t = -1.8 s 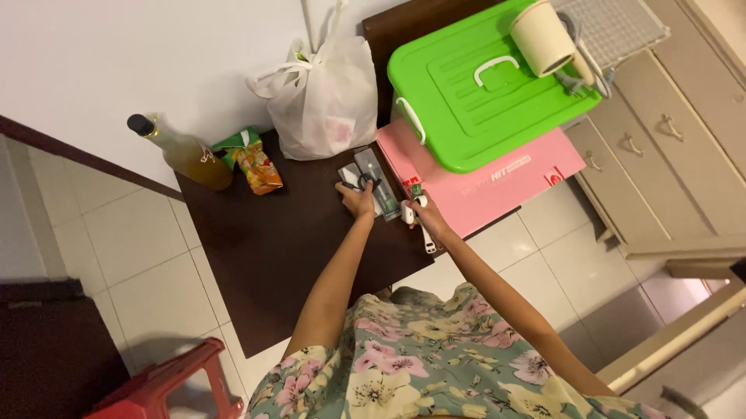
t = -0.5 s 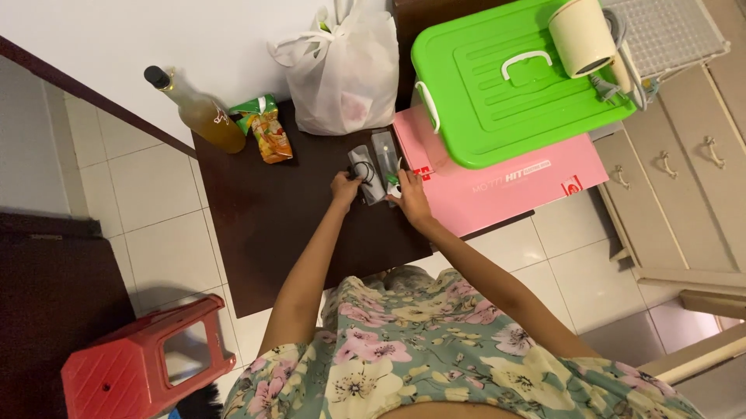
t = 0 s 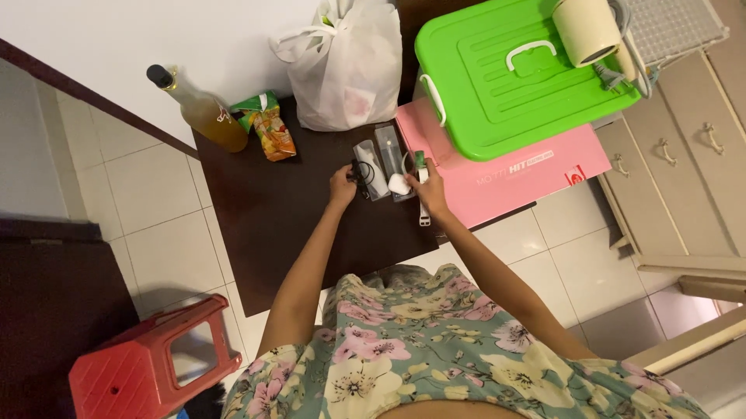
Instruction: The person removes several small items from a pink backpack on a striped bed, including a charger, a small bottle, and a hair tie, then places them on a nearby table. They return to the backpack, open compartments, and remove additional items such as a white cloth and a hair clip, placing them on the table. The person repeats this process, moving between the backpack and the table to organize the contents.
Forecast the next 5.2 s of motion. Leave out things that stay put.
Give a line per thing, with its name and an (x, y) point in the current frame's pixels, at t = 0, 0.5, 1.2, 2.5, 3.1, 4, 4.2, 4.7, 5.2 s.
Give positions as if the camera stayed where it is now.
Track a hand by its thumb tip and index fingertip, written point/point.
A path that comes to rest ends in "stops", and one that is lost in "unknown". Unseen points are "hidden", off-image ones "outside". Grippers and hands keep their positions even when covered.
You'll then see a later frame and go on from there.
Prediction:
white-strap smartwatch: (422, 200) (407, 185) (405, 183) (380, 150) (344, 146) (333, 154) (338, 155) (342, 159) (344, 160)
white earbuds case: (399, 184) (400, 182) (403, 185) (401, 189) (401, 188) (412, 185) (417, 186) (417, 186) (426, 180)
small green bottle: (420, 162) (393, 145) (389, 151) hidden (387, 166) stops
left hand: (353, 181)/(351, 165) (350, 190)/(352, 160) (361, 190)/(363, 168) (382, 157)/(381, 151) (339, 147)/(339, 146) (337, 168)/(335, 163) (339, 168)/(338, 163) (345, 174)/(343, 168) (343, 182)/(345, 171)
right hand: (403, 175)/(415, 162) (393, 157)/(399, 144) (396, 164)/(392, 152) (382, 152)/(370, 130) (398, 198)/(404, 166) (407, 203)/(415, 171) (385, 209)/(381, 179) (383, 203)/(373, 180) (416, 199)/(421, 167)

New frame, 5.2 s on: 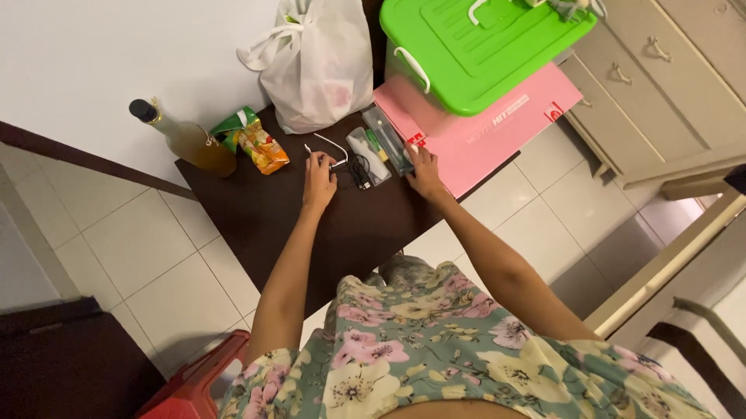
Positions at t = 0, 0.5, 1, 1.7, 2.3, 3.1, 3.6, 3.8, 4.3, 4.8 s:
white earbuds case: (411, 152) (400, 183) (350, 123) (342, 126) (336, 129) (336, 129) hidden hidden hidden hidden
left hand: (334, 176)/(333, 164) (326, 199)/(326, 188) (329, 207)/(329, 197) (320, 198)/(319, 186) (329, 182)/(321, 161) (454, 250)/(453, 249) outside outside outside outside
right hand: (407, 174)/(404, 141) (394, 196)/(396, 169) (351, 123)/(335, 122) (356, 120)/(340, 115) (363, 150)/(351, 133) (502, 318)/(513, 298) outside outside outside outside

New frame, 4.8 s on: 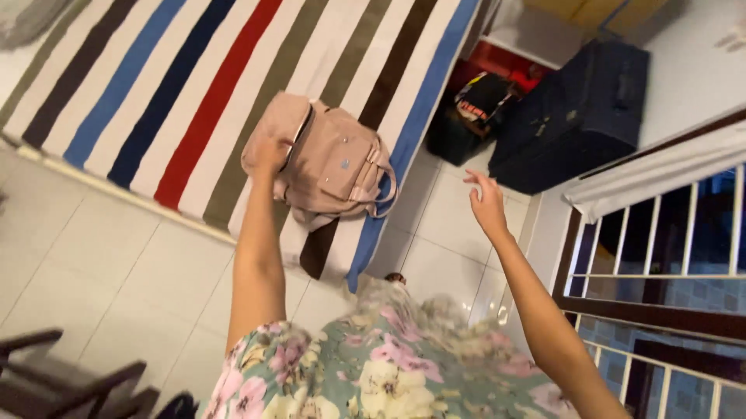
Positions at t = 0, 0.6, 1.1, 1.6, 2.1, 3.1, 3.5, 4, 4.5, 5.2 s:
pink backpack: (317, 158) (313, 171) (309, 177) (313, 177) (320, 175) (318, 177) (323, 178) (319, 178) (316, 178) (317, 166)
left hand: (289, 143)/(290, 139) (254, 148)/(253, 122) (250, 178)/(240, 169) (262, 189)/(250, 183) (291, 198)/(289, 199) (296, 187)/(285, 178) (300, 193)/(290, 187) (339, 187)/(315, 185) (357, 200)/(353, 180) (354, 176)/(356, 173)
right hand: (474, 189)/(465, 169) (402, 130)/(386, 118) (339, 120)/(318, 121) (317, 138)/(295, 139) (318, 140)/(296, 139) (315, 168)/(303, 166) (321, 109)/(311, 109) (332, 129)/(327, 121) (360, 166)/(358, 163) (332, 142)/(321, 143)

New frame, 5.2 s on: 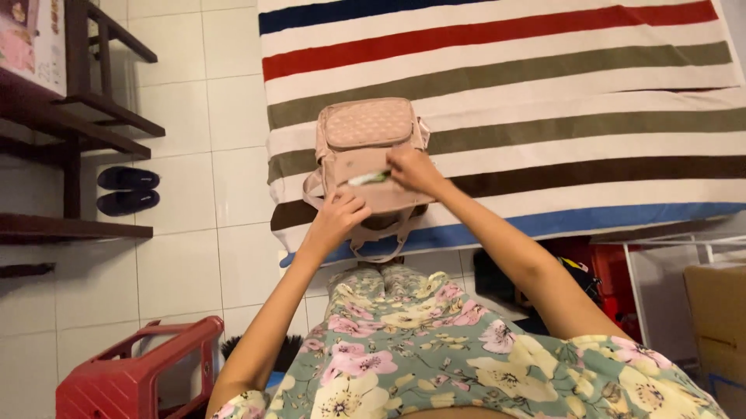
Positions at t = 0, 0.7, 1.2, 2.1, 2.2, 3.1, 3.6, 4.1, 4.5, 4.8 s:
left hand: (361, 211)/(363, 211) (362, 179)/(352, 169) (350, 170)/(349, 168) (354, 191)/(350, 149) (354, 190)/(352, 147) (354, 181)/(339, 124) (355, 177)/(341, 112) (357, 188)/(362, 134) (354, 194)/(370, 170) (360, 196)/(361, 159)
right hand: (394, 170)/(387, 160) (374, 145)/(373, 150) (371, 169)/(368, 158) (373, 182)/(371, 176) (374, 187)/(373, 182) (383, 194)/(355, 171) (365, 166)/(360, 172) (373, 172)/(373, 172) (370, 176)/(375, 179) (383, 179)/(375, 160)

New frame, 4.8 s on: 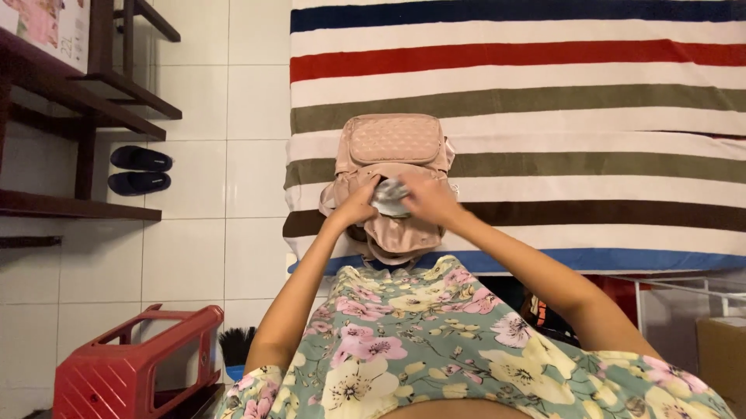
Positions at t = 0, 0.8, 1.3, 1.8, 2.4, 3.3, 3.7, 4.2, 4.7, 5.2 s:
grey patterned hair tie: (393, 190) (480, 179) stops
left hand: (378, 214)/(382, 175) (380, 188)/(385, 158) (375, 203)/(381, 165) (366, 200)/(378, 168) (361, 202)/(378, 180) (369, 185)/(364, 177) (372, 205)/(361, 199) (364, 217)/(361, 206) (368, 212)/(353, 185) (364, 237)/(360, 245)
right hand: (404, 199)/(397, 179) (407, 195)/(393, 179) (377, 181)/(379, 175) (396, 203)/(382, 179) (403, 181)/(402, 180) (417, 184)/(410, 188) (411, 211)/(411, 198) (411, 216)/(412, 207) (407, 216)/(411, 206) (425, 232)/(434, 234)

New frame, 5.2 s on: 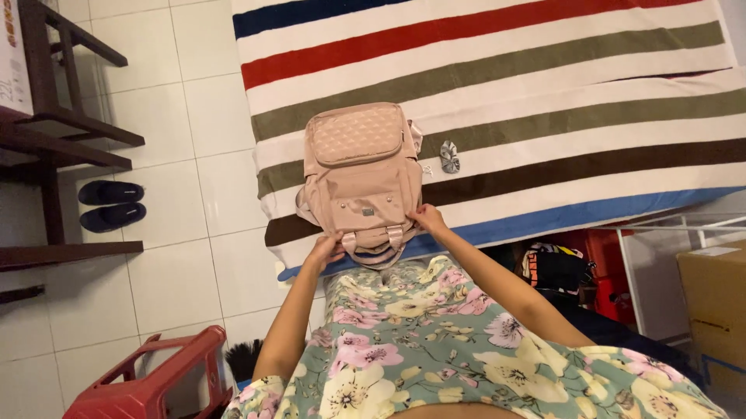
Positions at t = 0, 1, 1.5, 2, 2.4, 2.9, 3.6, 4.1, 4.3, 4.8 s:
pink backpack: (361, 178) (360, 177) (361, 179) (361, 174) (363, 174) (366, 172) (367, 129) (366, 114) (367, 108) (366, 97)
left hand: (345, 228)/(342, 238) (324, 219)/(331, 220) (332, 236)/(333, 240) (346, 231)/(347, 234) (315, 174)/(313, 168) (322, 164)/(320, 173) (298, 62)/(322, 90) (297, 75)/(316, 103) (307, 66)/(320, 95) (349, 104)/(347, 80)
right hand: (405, 213)/(415, 214) (410, 171)/(411, 151) (393, 154)/(398, 155) (395, 144)/(400, 151) (402, 178)/(420, 170) (403, 197)/(417, 178) (429, 138)/(424, 131) (419, 107)/(417, 110) (421, 99)/(416, 99) (417, 78)/(408, 81)

